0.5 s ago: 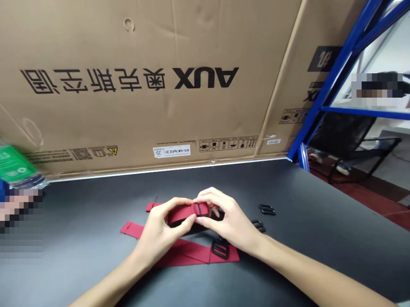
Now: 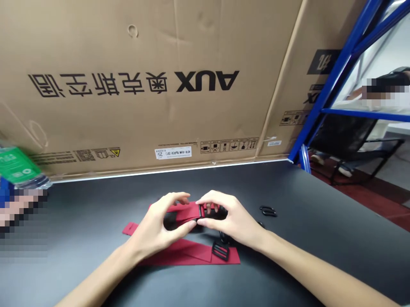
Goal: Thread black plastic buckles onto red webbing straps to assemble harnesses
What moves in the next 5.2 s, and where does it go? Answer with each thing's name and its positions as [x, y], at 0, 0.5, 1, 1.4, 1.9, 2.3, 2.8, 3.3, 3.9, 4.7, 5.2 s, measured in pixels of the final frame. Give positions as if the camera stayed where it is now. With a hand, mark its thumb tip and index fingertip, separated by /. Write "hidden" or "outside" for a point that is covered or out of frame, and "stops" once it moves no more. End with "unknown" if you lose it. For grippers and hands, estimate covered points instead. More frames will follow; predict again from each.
red strap with buckle and ring fitted: [190, 213] [179, 227] stops
red webbing strap: [178, 207] [195, 206] [178, 197] [229, 203] [218, 225] [225, 223] [212, 224] [213, 224] [206, 219] [199, 217] [201, 216]
black plastic slider buckle: hidden hidden hidden [222, 208] [199, 211] [196, 212] [193, 218] [196, 221] [195, 217] [197, 216] [198, 217]
left hand: [190, 218]/[189, 200] [182, 207]/[188, 209] [176, 196]/[176, 209] [199, 223]/[208, 217] [194, 218]/[199, 221] [191, 220]/[200, 207] [195, 223]/[204, 206] [198, 224]/[205, 212] [194, 211]/[195, 201] [186, 208]/[198, 198] [190, 222]/[206, 201]
right hand: [195, 221]/[194, 210] [211, 198]/[210, 201] [203, 197]/[207, 210] [228, 171]/[228, 196] [200, 202]/[210, 222] [206, 192]/[217, 205] [206, 213]/[213, 226] [205, 218]/[211, 229] [196, 213]/[193, 206] [195, 215]/[205, 212] [196, 213]/[203, 212]

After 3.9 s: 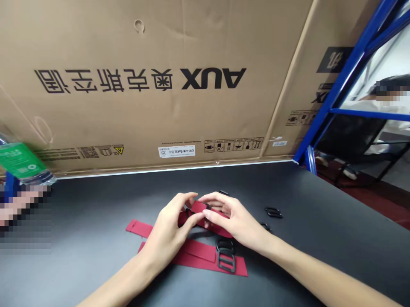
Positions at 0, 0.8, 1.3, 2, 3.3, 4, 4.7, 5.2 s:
red webbing strap: [211, 218] [204, 216] [206, 216] [191, 201] [168, 217] [179, 219] [198, 209] [206, 217]
black plastic slider buckle: [200, 217] [203, 215] [204, 217] [194, 201] [157, 214] [165, 216] [181, 215] [191, 214]
black plastic oval ring buckle: [225, 246] [225, 246] [225, 246] [225, 246] [217, 227] [203, 223] [192, 214] [201, 219]
left hand: [199, 211]/[200, 200] [191, 207]/[203, 198] [194, 221]/[211, 200] [163, 182]/[173, 196] [195, 219]/[196, 230] [202, 222]/[202, 236] [195, 217]/[199, 206] [195, 221]/[196, 212]
right hand: [201, 213]/[197, 205] [201, 214]/[210, 212] [201, 213]/[208, 211] [215, 204]/[210, 216] [212, 229]/[219, 228] [201, 224]/[211, 215] [212, 203]/[219, 210] [210, 213]/[210, 205]

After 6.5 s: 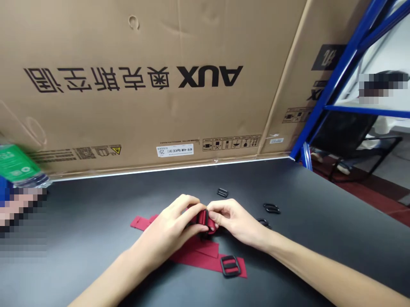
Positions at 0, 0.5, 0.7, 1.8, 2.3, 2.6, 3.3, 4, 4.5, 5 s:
red webbing strap: [205, 219] [198, 213] [201, 216] [195, 215] [194, 211] [196, 211] [195, 216] [197, 218] [197, 212] [195, 209]
black plastic slider buckle: [204, 217] [199, 213] hidden hidden [199, 210] [201, 211] [204, 213] [204, 211] stops
black plastic oval ring buckle: [210, 232] hidden hidden [207, 223] hidden hidden hidden hidden hidden hidden
left hand: [206, 224]/[207, 212] [203, 217]/[200, 215] [202, 217]/[203, 214] [202, 220]/[203, 216] [201, 216]/[204, 209] [202, 216]/[206, 206] [203, 215]/[206, 203] [203, 216]/[214, 206] [203, 215]/[206, 201] [206, 215]/[202, 206]
right hand: [203, 214]/[209, 224] [203, 214]/[208, 225] [204, 217]/[207, 228] [200, 209]/[204, 211] [200, 209]/[211, 209] [200, 211]/[210, 211] [201, 209]/[210, 212] [202, 214]/[206, 210] [202, 203]/[207, 208] [203, 204]/[207, 208]

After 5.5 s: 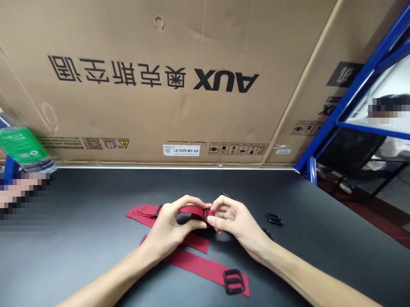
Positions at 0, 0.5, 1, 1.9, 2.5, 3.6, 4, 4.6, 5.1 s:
red webbing strap: [197, 212] [199, 204] [197, 209] [204, 230] [175, 186] [167, 179] stops
red webbing strap: [190, 240] [190, 240] [190, 240] [190, 240] [190, 240] [177, 214] [177, 219] [190, 218] [177, 261]
red webbing strap: [194, 264] [194, 264] [194, 264] [194, 264] [194, 264] [185, 217] [186, 246] [200, 243] [193, 227]
black plastic slider buckle: [207, 215] [206, 208] [206, 213] hidden hidden [164, 178] stops
black plastic slider buckle: [233, 281] [233, 281] [233, 281] [233, 281] [233, 281] [212, 209] [207, 213] [199, 208] [190, 209]
left hand: [206, 220]/[207, 210] [209, 214]/[208, 204] [213, 222]/[208, 218] [197, 214]/[209, 218] [189, 193]/[181, 193] [194, 209]/[199, 205] [203, 215]/[211, 216] [195, 218]/[202, 218] [190, 213]/[197, 206]
right hand: [205, 220]/[214, 215] [208, 212]/[213, 210] [209, 215]/[213, 216] [212, 218]/[211, 226] [212, 212]/[217, 220] [218, 205]/[209, 209] [203, 222]/[195, 225] [220, 246]/[211, 244] [210, 224]/[202, 217]

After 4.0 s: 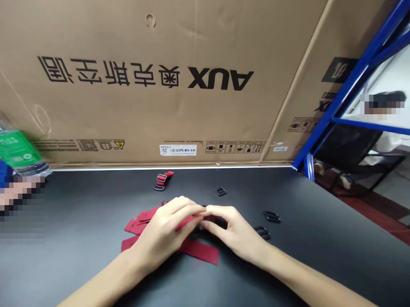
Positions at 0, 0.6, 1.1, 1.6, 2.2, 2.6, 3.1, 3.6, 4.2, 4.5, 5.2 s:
red strap with buckle and ring fitted: [146, 217] [146, 217] [146, 217] [146, 217] [146, 217] [146, 217] [146, 217] [146, 217] [146, 217] [146, 217] [153, 198]
red webbing strap: [170, 220] [185, 218] [173, 261] stops
red webbing strap: [183, 247] [196, 244] [190, 227] [193, 215] [210, 232] [199, 249] [210, 234] [212, 226] [212, 224] [212, 225] [183, 218]
black plastic slider buckle: [202, 213] [195, 208] [186, 209] [188, 203] [188, 212] [193, 211] [201, 209] [199, 215] [198, 206] [199, 205] [191, 196]
left hand: [198, 215]/[207, 216] [192, 218]/[199, 218] [187, 213]/[194, 206] [184, 208]/[191, 199] [192, 214]/[197, 206] [204, 226]/[206, 218] [189, 198]/[188, 202] [183, 199]/[190, 192] [182, 212]/[199, 199] [192, 217]/[202, 199] [145, 175]/[157, 200]
right hand: [199, 222]/[191, 225] [217, 246]/[208, 244] [207, 224]/[199, 217] [219, 219]/[218, 209] [220, 221]/[214, 217] [200, 226]/[200, 210] [203, 209]/[203, 205] [201, 215]/[204, 215] [201, 210]/[202, 213] [200, 209]/[202, 214] [207, 204]/[197, 212]

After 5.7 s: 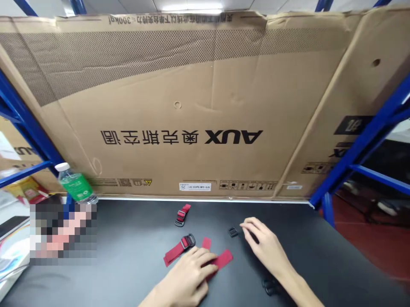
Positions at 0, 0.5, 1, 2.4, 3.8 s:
red webbing strap: [208, 269] [191, 264] [190, 261] [196, 259] [206, 253]
black plastic oval ring buckle: [276, 263] [270, 257] [225, 250] [215, 256] [212, 254]
left hand: [206, 279]/[220, 275] [210, 271]/[216, 274] [212, 252]/[212, 266] [212, 254]/[217, 250] [208, 259]/[211, 250]
right hand: [245, 225]/[238, 228] [267, 258]/[267, 260] [221, 243]/[216, 245] [218, 249]/[219, 255] [230, 240]/[232, 253]

